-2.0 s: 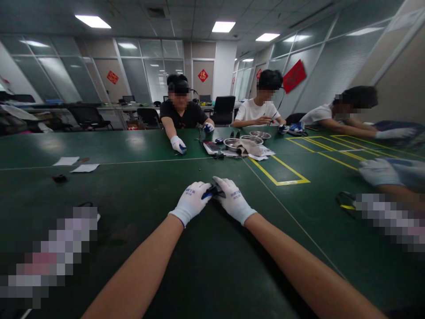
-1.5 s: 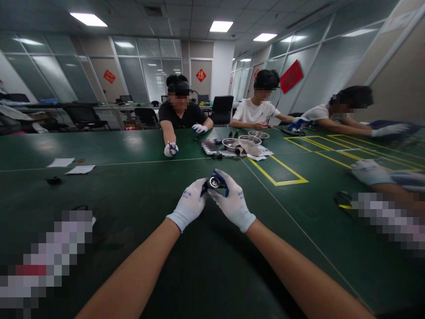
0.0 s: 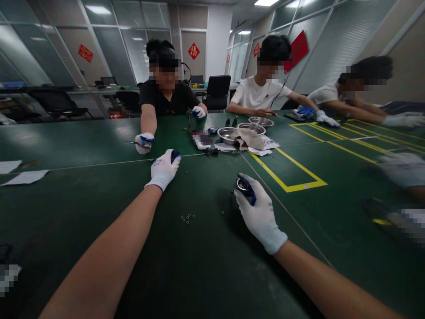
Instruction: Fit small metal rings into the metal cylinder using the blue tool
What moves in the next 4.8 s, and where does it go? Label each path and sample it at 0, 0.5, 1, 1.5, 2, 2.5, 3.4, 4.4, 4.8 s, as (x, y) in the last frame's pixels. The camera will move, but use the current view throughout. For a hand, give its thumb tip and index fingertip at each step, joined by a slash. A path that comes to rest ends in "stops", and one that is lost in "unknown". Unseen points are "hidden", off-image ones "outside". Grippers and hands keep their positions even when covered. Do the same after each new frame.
dark metal cylinder with silver rim: (243, 185) (240, 184) (225, 202) (224, 205) (234, 217) (237, 224) (235, 223) (235, 217) (235, 218)
left hand: (179, 158)/(175, 152) (192, 176)/(193, 173) (217, 218)/(223, 203) (221, 221)/(226, 207) (226, 236)/(237, 222) (230, 243)/(242, 227) (225, 242)/(237, 228) (237, 241)/(240, 224) (236, 239)/(240, 227)
right hand: (236, 189)/(238, 176) (232, 188)/(236, 176) (222, 209)/(217, 192) (224, 214)/(216, 196) (224, 217)/(226, 213) (223, 223)/(231, 225) (221, 228)/(224, 220) (229, 221)/(227, 213) (226, 223)/(222, 209)

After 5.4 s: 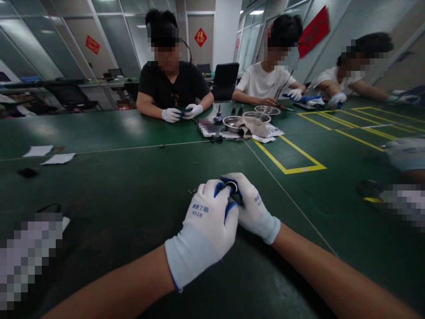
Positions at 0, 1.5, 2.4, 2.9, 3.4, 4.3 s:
dark metal cylinder with silver rim: (232, 188) (235, 189) (231, 193) (229, 199) (230, 201) (228, 195)
left hand: (233, 205)/(234, 193) (223, 193)/(231, 181) (220, 189)/(226, 185) (225, 200)/(229, 197) (228, 198)/(227, 203) (199, 173)/(200, 170)
right hand: (226, 194)/(221, 182) (224, 190)/(225, 188) (222, 195)/(223, 192) (217, 202)/(220, 199) (217, 204)/(221, 202) (217, 199)/(219, 194)

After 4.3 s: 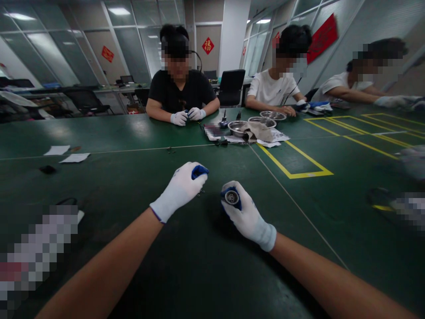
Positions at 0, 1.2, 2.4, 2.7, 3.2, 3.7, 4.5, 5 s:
dark metal cylinder with silver rim: (232, 197) (233, 198) (234, 198) (229, 203) (223, 202) (223, 203) (230, 198) (234, 199)
left hand: (204, 175)/(205, 172) (229, 196)/(235, 194) (224, 196)/(224, 196) (227, 199)/(222, 192) (209, 186)/(210, 181) (194, 195)/(196, 190) (228, 198)/(228, 195) (230, 196)/(225, 193)

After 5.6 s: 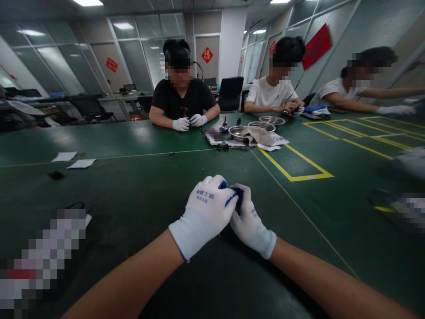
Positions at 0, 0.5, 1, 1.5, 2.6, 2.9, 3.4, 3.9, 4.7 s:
dark metal cylinder with silver rim: (236, 197) (233, 194) (221, 172) (196, 147) stops
dark metal cylinder with silver rim: hidden hidden hidden hidden hidden (274, 168) (230, 172) (192, 173) (193, 179)
left hand: (233, 197)/(231, 198) (233, 203)/(233, 188) (204, 179)/(202, 171) (174, 164)/(171, 160) (212, 183)/(216, 179) (197, 177)/(203, 170) (205, 186)/(204, 172) (195, 176)/(195, 172) (199, 172)/(197, 175)
right hand: (227, 204)/(228, 190) (225, 202)/(238, 174) (219, 177)/(218, 169) (198, 150)/(194, 144) (258, 166)/(254, 158) (274, 171)/(271, 163) (236, 173)/(223, 169) (200, 167)/(206, 152) (199, 173)/(203, 161)

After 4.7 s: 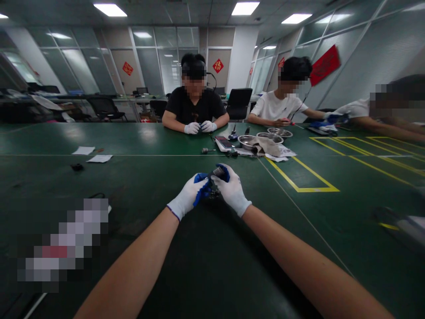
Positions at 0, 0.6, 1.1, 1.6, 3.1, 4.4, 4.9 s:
black end cap with shaft: (220, 173) (218, 173) (219, 173) (220, 170) (211, 152) stops
small silver metal fitting: (217, 191) (217, 191) (217, 191) (217, 191) (217, 191) hidden (302, 185)
right hand: (211, 176)/(214, 165) (211, 179)/(213, 167) (212, 177)/(215, 168) (213, 175)/(217, 167) (223, 183)/(220, 177) unknown

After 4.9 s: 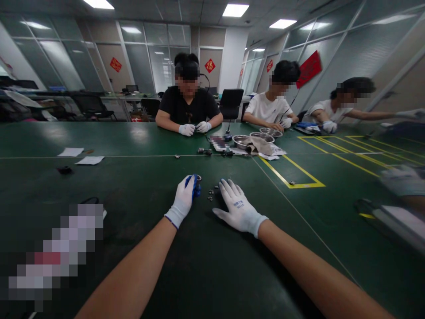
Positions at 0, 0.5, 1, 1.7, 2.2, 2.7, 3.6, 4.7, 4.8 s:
dark metal cylinder with silver rim: (197, 181) (197, 182) (198, 179) (197, 182) (210, 185) (236, 182) (221, 191) stops
left hand: (198, 174)/(198, 180) (199, 175)/(199, 181) (201, 176)/(200, 181) (196, 176)/(197, 181) (202, 180)/(204, 173) (205, 193)/(212, 189) (214, 185)/(215, 177) (219, 190)/(217, 189) (219, 190)/(217, 189)
right hand: (210, 211)/(215, 185) (209, 207)/(212, 187) (233, 199)/(237, 184) (270, 181)/(282, 172) (205, 188)/(206, 183) (231, 182)/(230, 180) (215, 193)/(215, 191) stops

